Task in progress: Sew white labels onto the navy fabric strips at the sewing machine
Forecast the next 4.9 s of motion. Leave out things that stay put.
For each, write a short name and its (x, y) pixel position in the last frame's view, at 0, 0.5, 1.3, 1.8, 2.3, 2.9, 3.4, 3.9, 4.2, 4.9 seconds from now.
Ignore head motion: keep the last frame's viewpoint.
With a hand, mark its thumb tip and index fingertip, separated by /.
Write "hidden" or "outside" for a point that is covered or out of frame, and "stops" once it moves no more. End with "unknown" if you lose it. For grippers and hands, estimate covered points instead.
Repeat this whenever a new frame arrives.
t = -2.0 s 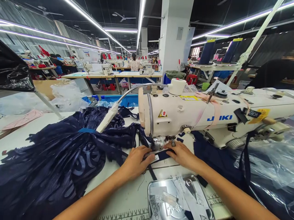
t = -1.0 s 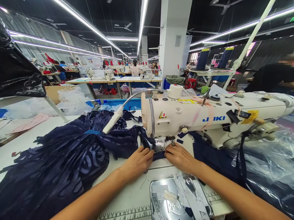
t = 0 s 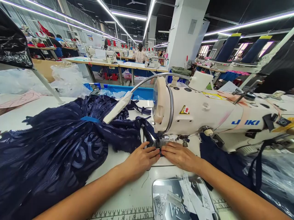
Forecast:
navy fabric strip with sewn label: (160, 152) (161, 152) (160, 153) (158, 150) (157, 145) (157, 143) (157, 143) (157, 142) (157, 142) (144, 124)
left hand: (152, 161)/(161, 158) (151, 160)/(160, 158) (153, 160)/(159, 158) (147, 156)/(158, 151) (146, 152)/(156, 147) (145, 148)/(156, 144) (144, 147)/(156, 143) (145, 142)/(156, 139) (147, 140)/(155, 137) (137, 129)/(139, 130)
right hand: (166, 155)/(161, 155) (167, 156)/(161, 154) (168, 155)/(161, 156) (166, 154)/(161, 153) (167, 150)/(161, 149) (168, 148)/(160, 146) (169, 148)/(159, 145) (165, 150)/(160, 142) (166, 148)/(162, 140) (169, 147)/(165, 142)

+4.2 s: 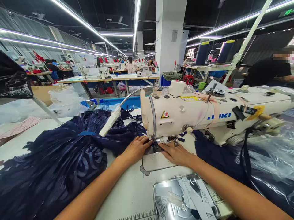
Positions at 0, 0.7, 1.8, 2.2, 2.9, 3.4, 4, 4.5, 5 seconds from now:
tied bundle of navy fabric strips: (73, 153) (73, 153) (73, 153) (73, 153) (73, 153) (28, 187) (55, 168) (79, 145) (76, 155)
navy fabric strip with sewn label: (155, 147) (140, 132) (145, 153) (145, 154) (134, 144) (140, 138) stops
navy fabric strip: hidden hidden hidden hidden hidden hidden hidden (140, 167) (167, 164)
left hand: (145, 146)/(153, 143) (135, 138)/(137, 138) (140, 147)/(142, 149) (139, 149)/(143, 150) (143, 150)/(143, 149) (55, 203)/(70, 192) (125, 173)/(129, 178) (130, 160)/(138, 161) (159, 162)/(164, 164)

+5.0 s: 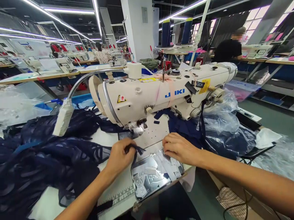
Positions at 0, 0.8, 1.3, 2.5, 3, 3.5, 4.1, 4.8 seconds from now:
navy fabric strip: (136, 149) (138, 150) (128, 151) (135, 152) (136, 150) (128, 147) (116, 169) (125, 154)
white label: hidden (168, 150) (171, 136) (143, 154) (155, 136) (147, 149) (126, 154) (130, 151)
left hand: (130, 148)/(136, 149) (138, 151)/(142, 150) (160, 154)/(158, 152) (144, 155)/(138, 152) (134, 151)/(137, 146) (133, 145)/(130, 151) (126, 151)/(126, 161) (131, 156)/(131, 157)
right hand: (165, 153)/(167, 156) (176, 163)/(173, 161) (175, 134)/(179, 135) (146, 152)/(146, 153) (163, 134)/(164, 137) (153, 143)/(155, 144) (132, 147)/(133, 148) (133, 151)/(132, 147)

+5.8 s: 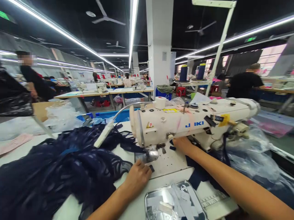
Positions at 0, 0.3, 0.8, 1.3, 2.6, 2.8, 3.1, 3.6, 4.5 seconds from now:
navy fabric strip: (150, 168) (151, 172) (152, 170) (151, 170) (152, 170) (153, 170) (152, 170) (146, 174) (147, 163)
small navy fabric tab: hidden hidden (165, 161) (163, 162) (155, 168) (155, 168) (155, 169) (153, 162) (149, 157)
left hand: (150, 170)/(148, 175) (150, 177)/(147, 180) (149, 171)/(148, 177) (148, 170)/(148, 178) (149, 171)/(148, 174) (149, 171)/(149, 174) (149, 172)/(148, 177) (139, 179)/(140, 179) (148, 171)/(152, 162)
right hand: (177, 142)/(175, 146) (178, 142)/(177, 147) (170, 155)/(166, 150) (164, 166)/(164, 167) (157, 166)/(157, 170) (156, 166)/(154, 170) (157, 171)/(152, 172) (158, 168)/(154, 170) (158, 161)/(151, 161)

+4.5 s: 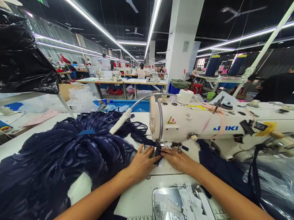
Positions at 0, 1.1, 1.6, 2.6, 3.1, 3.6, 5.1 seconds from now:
navy fabric strip: (156, 156) (158, 155) (156, 154) (158, 152) (158, 152) (156, 150) (156, 149)
left hand: (157, 164)/(161, 157) (159, 160)/(160, 153) (146, 156)/(152, 158) (159, 156)/(157, 160) (152, 165)/(159, 158) (150, 164)/(158, 156) (151, 150)/(154, 149)
right hand: (168, 157)/(161, 155) (168, 155)/(160, 151) (166, 156)/(161, 152) (166, 158)/(160, 158) (166, 160)/(161, 158) (164, 161)/(160, 157) (172, 160)/(168, 163)

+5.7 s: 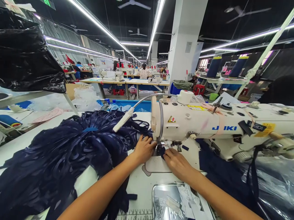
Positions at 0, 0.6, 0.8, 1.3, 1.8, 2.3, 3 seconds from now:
navy fabric strip: (155, 149) (156, 147) (155, 148) (158, 142) stops
small navy fabric tab: (161, 150) (161, 150) (164, 151) (168, 150) stops
navy fabric strip: hidden hidden hidden (126, 163) (159, 193) (164, 172) (161, 177)
white label: hidden hidden hidden hidden (194, 192) (188, 176) (177, 178)
left hand: (153, 148)/(155, 146) (154, 147)/(155, 145) (145, 153)/(149, 149) (124, 154)/(133, 156) (151, 179)/(148, 186) (175, 172)/(178, 169) (170, 159)/(168, 165)
right hand: (168, 160)/(166, 160) (170, 155)/(165, 155) (174, 151)/(167, 151) (176, 159)/(172, 151) (205, 209)/(196, 204) (201, 183)/(201, 191) (176, 188)/(178, 194)

